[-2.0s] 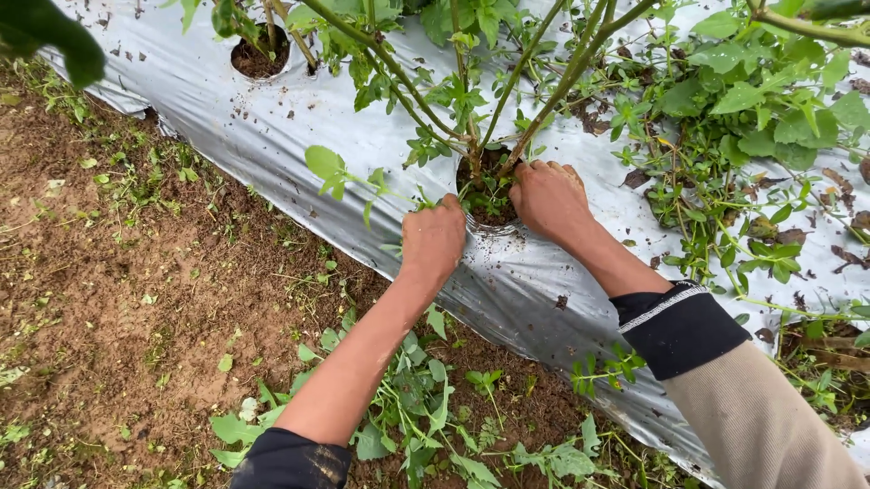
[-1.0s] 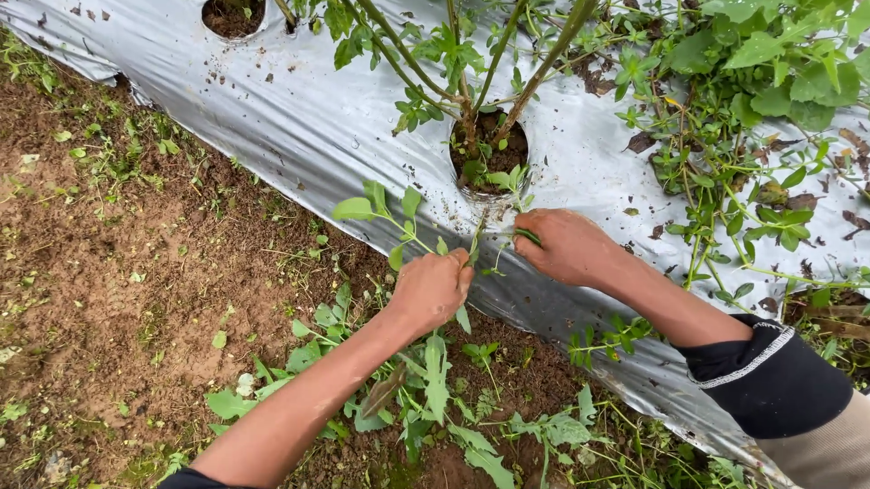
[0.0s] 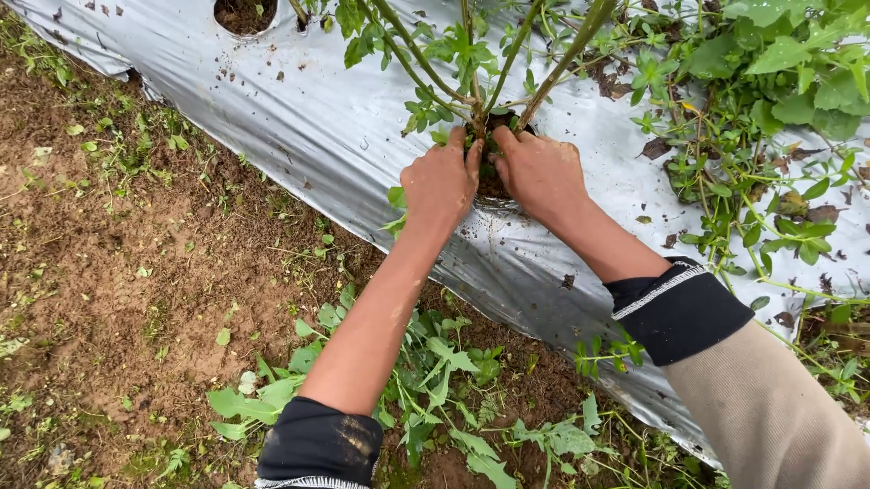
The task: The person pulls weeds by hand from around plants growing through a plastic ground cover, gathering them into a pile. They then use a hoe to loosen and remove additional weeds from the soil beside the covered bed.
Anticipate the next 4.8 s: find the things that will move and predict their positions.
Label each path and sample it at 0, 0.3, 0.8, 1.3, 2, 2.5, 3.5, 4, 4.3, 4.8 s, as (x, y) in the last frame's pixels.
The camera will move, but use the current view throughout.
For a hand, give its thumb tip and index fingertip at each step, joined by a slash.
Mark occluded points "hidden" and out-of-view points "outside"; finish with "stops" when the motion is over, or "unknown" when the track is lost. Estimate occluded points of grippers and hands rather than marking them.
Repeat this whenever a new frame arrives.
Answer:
handful of small weed seedlings: (478, 160) (443, 183) (428, 226) (430, 267) (387, 308) (387, 308) (387, 308) hidden hidden hidden
pile of pale green weeds: (415, 369) (415, 369) (415, 369) (415, 369) (377, 392) (370, 420) (374, 396) stops
left hand: (477, 146)/(460, 141) (459, 157)/(460, 161) (510, 239)/(499, 248) (413, 287)/(411, 280) (410, 423)/(394, 376) (368, 346)/(366, 332) (232, 448)/(263, 408) outside outside outside
right hand: (496, 159)/(501, 145) (498, 190)/(478, 181) (502, 242)/(518, 246) (512, 246)/(503, 236) (417, 336)/(417, 294) (421, 453)/(399, 408) (501, 368)/(490, 328) outside unknown

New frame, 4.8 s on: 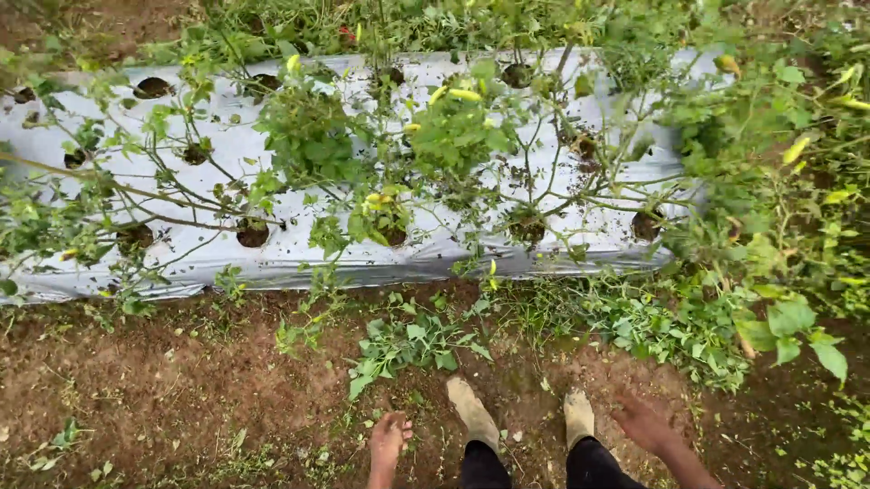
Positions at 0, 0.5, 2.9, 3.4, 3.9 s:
left hand: (398, 425)/(401, 413) (518, 431)/(526, 427) (838, 158)/(833, 165) (845, 49)/(828, 64) (855, 64)/(855, 65)
right hand: (611, 411)/(607, 398) (755, 480)/(744, 458) outside outside outside

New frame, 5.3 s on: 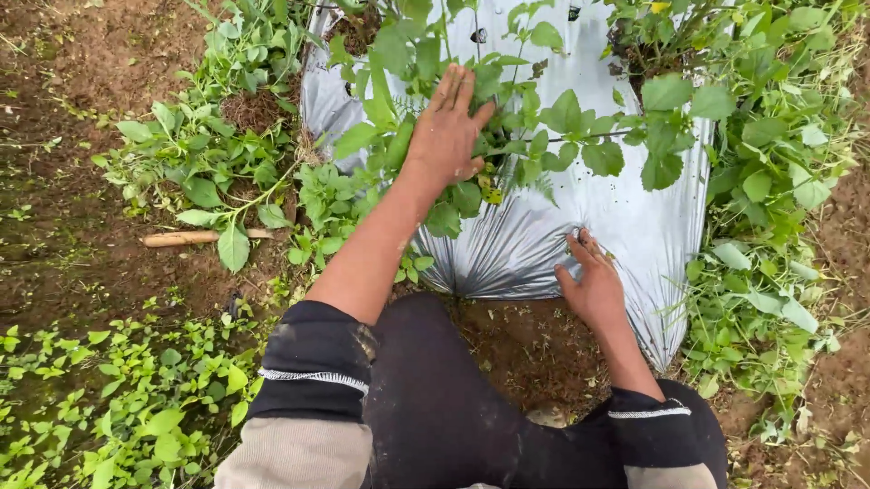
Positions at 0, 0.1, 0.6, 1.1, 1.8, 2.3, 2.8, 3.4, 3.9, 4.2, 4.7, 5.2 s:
tall leafy weed with root clump: (483, 136) (482, 131) (454, 147) (455, 149) (404, 150) (396, 187) (424, 234) (449, 254) (466, 256) (461, 249) (471, 191) (458, 228)
left hand: (486, 164)/(494, 103) (478, 164)/(475, 107) (455, 179)/(439, 148) (461, 204)/(455, 149) (474, 204)/(482, 132) (462, 179)/(457, 164) (467, 200)/(466, 201) (473, 204)/(469, 205) (477, 218)/(464, 211) (470, 214)/(461, 212) (473, 140)/(472, 148) (468, 196)/(464, 195)
right hand: (557, 266)/(568, 236) (556, 267)/(568, 236) (555, 269)/(566, 240) (555, 268)/(566, 240) (555, 267)/(564, 241) (535, 216)/(553, 188) (508, 190)/(529, 150) (503, 189)/(524, 148) (503, 188)/(525, 148) (503, 190)/(524, 148) (502, 192)/(524, 150) (513, 200)/(524, 149)

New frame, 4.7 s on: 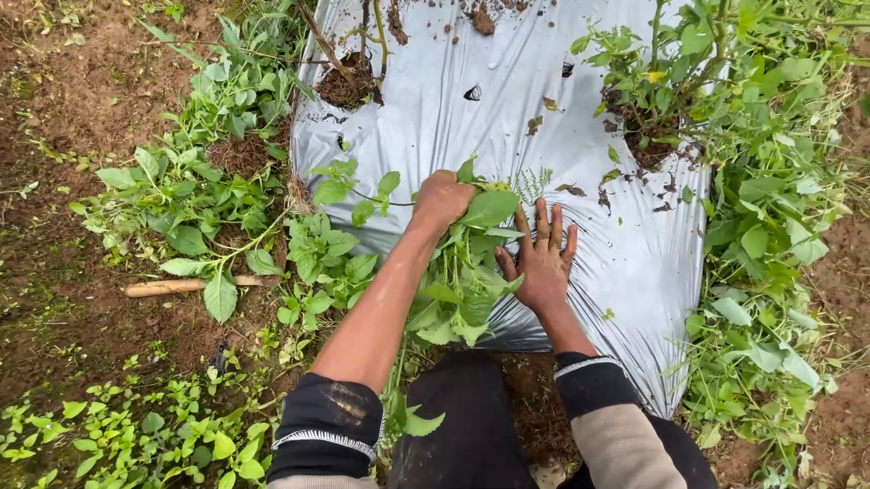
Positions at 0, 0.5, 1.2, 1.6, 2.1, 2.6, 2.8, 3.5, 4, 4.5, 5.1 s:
tall leafy weed with root clump: (465, 244) (454, 287) (439, 300) (363, 312) (287, 367) (193, 386) (247, 404) stops
low leafy weed clump: (333, 278) (333, 278) (333, 278) (333, 278) (333, 278) (333, 278) (333, 278) (311, 308) (336, 358) (354, 362) (306, 350)
left hand: (467, 195)/(466, 200) (463, 263)/(458, 257) (449, 288)/(434, 265) (360, 308)/(353, 272) (267, 365)/(259, 333) (180, 377)/(148, 354) (277, 373)/(234, 345) (379, 320)/(365, 286) (370, 333)/(362, 321) (376, 323)/(389, 334) (255, 355)/(285, 364)

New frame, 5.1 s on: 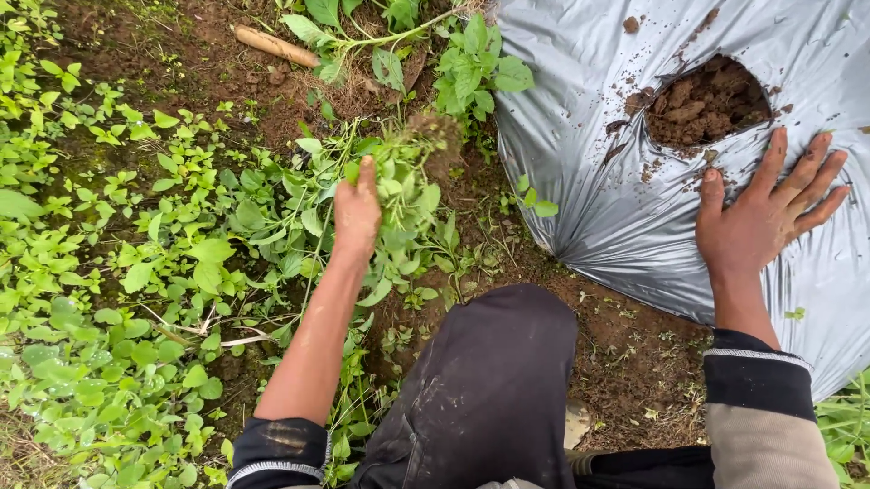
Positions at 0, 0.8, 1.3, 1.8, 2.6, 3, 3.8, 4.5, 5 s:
low leafy weed clump: (401, 190) (280, 127) stops
small broad-leaved weed: (476, 71) (476, 71) (476, 71) (475, 72) (420, 162) (419, 180) (403, 202) stops
tuft of tiny weeds: hidden hidden hidden hidden hidden hidden (479, 187) (479, 187) (490, 203)
left hand: (371, 159)/(391, 188) (505, 199)/(509, 198) (455, 198)/(442, 198) (513, 119)/(518, 107) (471, 136)/(458, 137) (475, 132)/(477, 155) (496, 174)/(471, 119) (507, 195)/(479, 202) (478, 224)/(478, 221)

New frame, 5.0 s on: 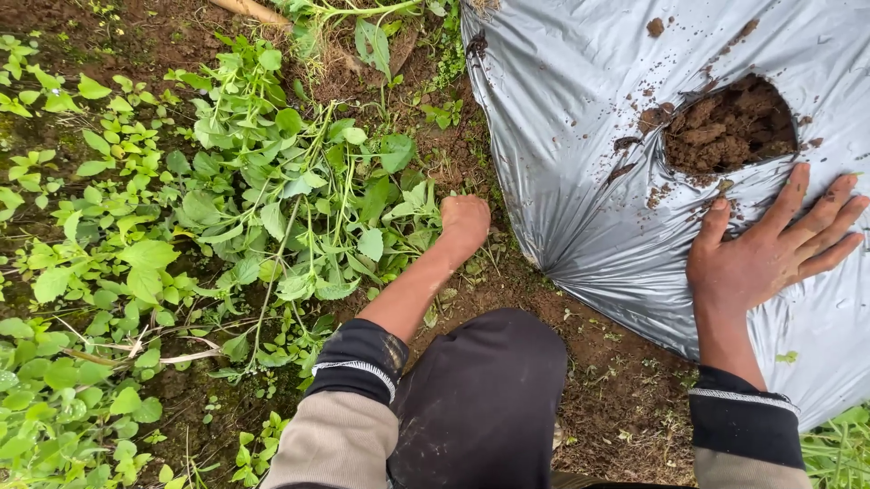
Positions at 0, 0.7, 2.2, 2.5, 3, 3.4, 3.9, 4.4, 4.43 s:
tuft of tiny weeds: (483, 224) (490, 217) (473, 179) (372, 115) hidden hidden hidden hidden hidden
left hand: (464, 226)/(464, 222) (485, 195)/(480, 215) (469, 195)/(481, 194) (403, 110)/(412, 134) (370, 167)/(350, 160) (345, 254)/(328, 274) outside outside outside/(12, 369)
right hand: (718, 199)/(804, 161) (725, 204)/(810, 165) (714, 199)/(797, 165) (715, 204)/(798, 169) (721, 210)/(800, 175) (712, 224)/(792, 175) (580, 373)/(586, 356) (483, 135)/(514, 149) (447, 111)/(485, 137)

